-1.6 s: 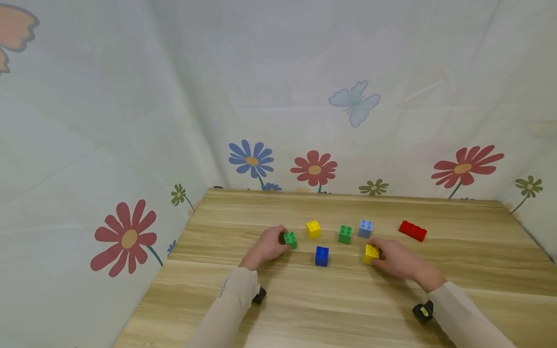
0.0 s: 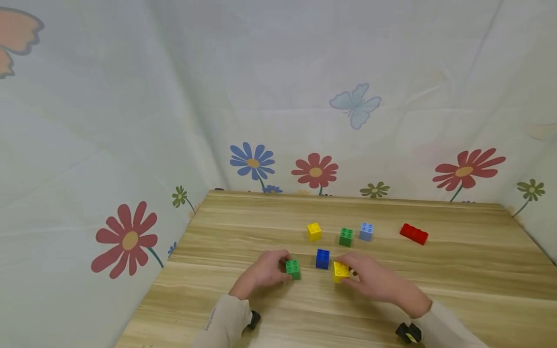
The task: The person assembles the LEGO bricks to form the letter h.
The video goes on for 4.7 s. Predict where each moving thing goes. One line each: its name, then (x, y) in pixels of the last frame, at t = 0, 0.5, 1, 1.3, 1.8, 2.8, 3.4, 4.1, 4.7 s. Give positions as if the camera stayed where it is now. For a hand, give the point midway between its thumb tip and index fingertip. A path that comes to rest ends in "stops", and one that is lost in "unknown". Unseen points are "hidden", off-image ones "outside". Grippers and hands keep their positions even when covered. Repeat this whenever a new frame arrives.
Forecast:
yellow square LEGO brick: (341, 272) (322, 272) (307, 270) (301, 268) (299, 267) (296, 265) stops
right hand: (329, 269) (312, 271) (298, 267) (293, 264) (290, 264) stops

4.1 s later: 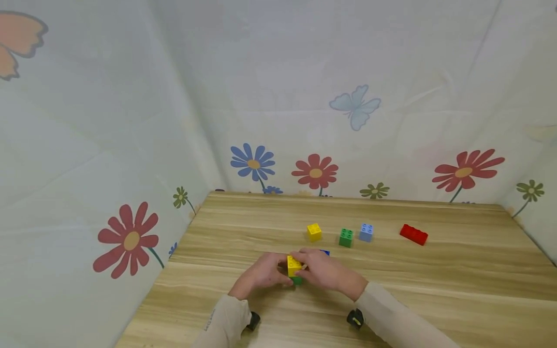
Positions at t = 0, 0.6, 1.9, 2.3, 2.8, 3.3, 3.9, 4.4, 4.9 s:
green square LEGO brick: (297, 279) (297, 280) (297, 281) (294, 277) (288, 266) (282, 256) (275, 245) (272, 241) (271, 242)
yellow square LEGO brick: (294, 266) (295, 266) (294, 266) (291, 262) (284, 252) (277, 243) (271, 235) (268, 230) (268, 230)
left hand: (290, 272) (290, 273) (289, 273) (286, 269) (280, 260) (273, 251) (267, 242) (265, 238) (260, 245)
right hand: (286, 262) (286, 262) (286, 263) (290, 258) (306, 252) (327, 246) (350, 241) (352, 242) (356, 241)

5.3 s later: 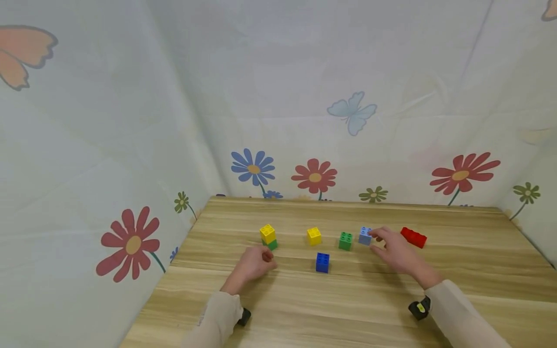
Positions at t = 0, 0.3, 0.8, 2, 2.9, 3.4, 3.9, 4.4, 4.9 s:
light blue square LEGO brick: (365, 235) (365, 235) (365, 235) (365, 234) (368, 236) (362, 238) (351, 239) (340, 242) (334, 247)
left hand: (270, 259) (280, 260) (298, 257) (317, 260) (316, 258) (317, 258) (320, 258) (322, 256) (325, 255)
right hand: (361, 240) (362, 238) (358, 232) (356, 231) (358, 233) (353, 236) (342, 238) (331, 240) (326, 246)

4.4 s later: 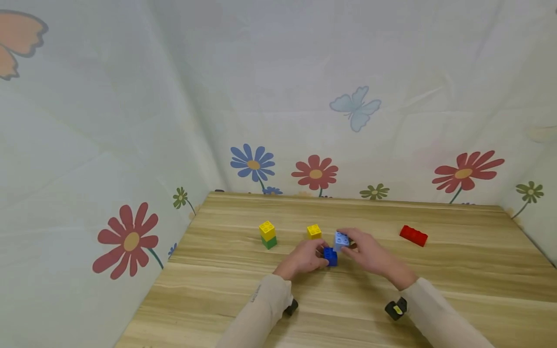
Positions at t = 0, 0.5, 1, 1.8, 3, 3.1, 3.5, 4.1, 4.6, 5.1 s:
dark blue square LEGO brick: (330, 257) (334, 260) (334, 260) (334, 260) (342, 259) (342, 259) (344, 260) (352, 260) stops
light blue square LEGO brick: (341, 241) (335, 246) (334, 247) (334, 246) (341, 246) (341, 245) (343, 245) (351, 247) (355, 247) (356, 247)
left hand: (322, 254) (325, 253) (326, 252) (325, 252) (332, 251) (332, 251) (334, 251) (341, 252) stops
right hand: (332, 238) (326, 244) (325, 245) (326, 244) (333, 242) (333, 243) (335, 243) (343, 243) (346, 243) (347, 242)

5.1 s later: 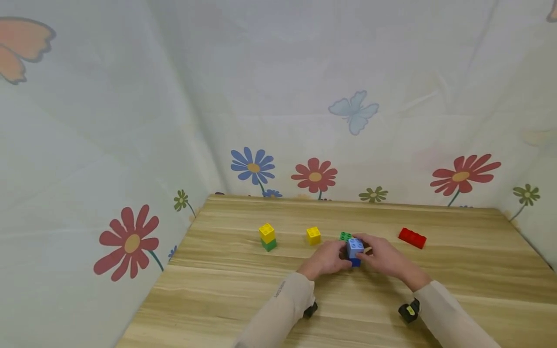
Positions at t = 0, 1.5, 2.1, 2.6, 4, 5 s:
green square LEGO brick: (270, 245) (270, 245) (270, 245) (270, 245) (272, 246) (285, 256)
yellow square LEGO brick: (267, 233) (267, 233) (267, 233) (267, 233) (267, 233) (282, 241)
left hand: (343, 254) (270, 250) (256, 237) (260, 234) (264, 237) (278, 245)
right hand: (347, 244) (384, 239) (392, 236) (396, 237) stops

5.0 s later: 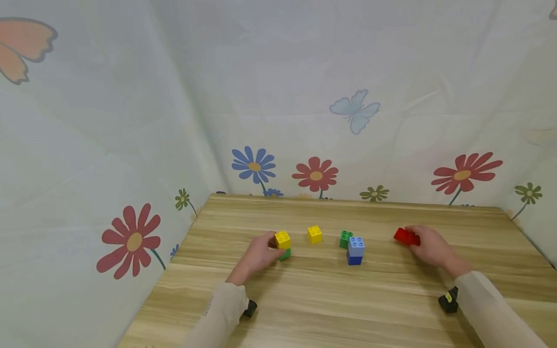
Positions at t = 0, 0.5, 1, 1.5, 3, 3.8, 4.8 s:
green square LEGO brick: (285, 254) (297, 261) (307, 268) (315, 272) (320, 275) stops
yellow square LEGO brick: (283, 240) (296, 247) (306, 252) (315, 256) (318, 261) (316, 264) (317, 268)
long red LEGO brick: (406, 237) (400, 243) (392, 247) (380, 250) (351, 247) (329, 254) (323, 255)
left hand: (279, 244) (292, 252) (301, 258) (309, 261) stops
right hand: (399, 236) (390, 241) (382, 245) (370, 247) (342, 246) (319, 253) (311, 254)

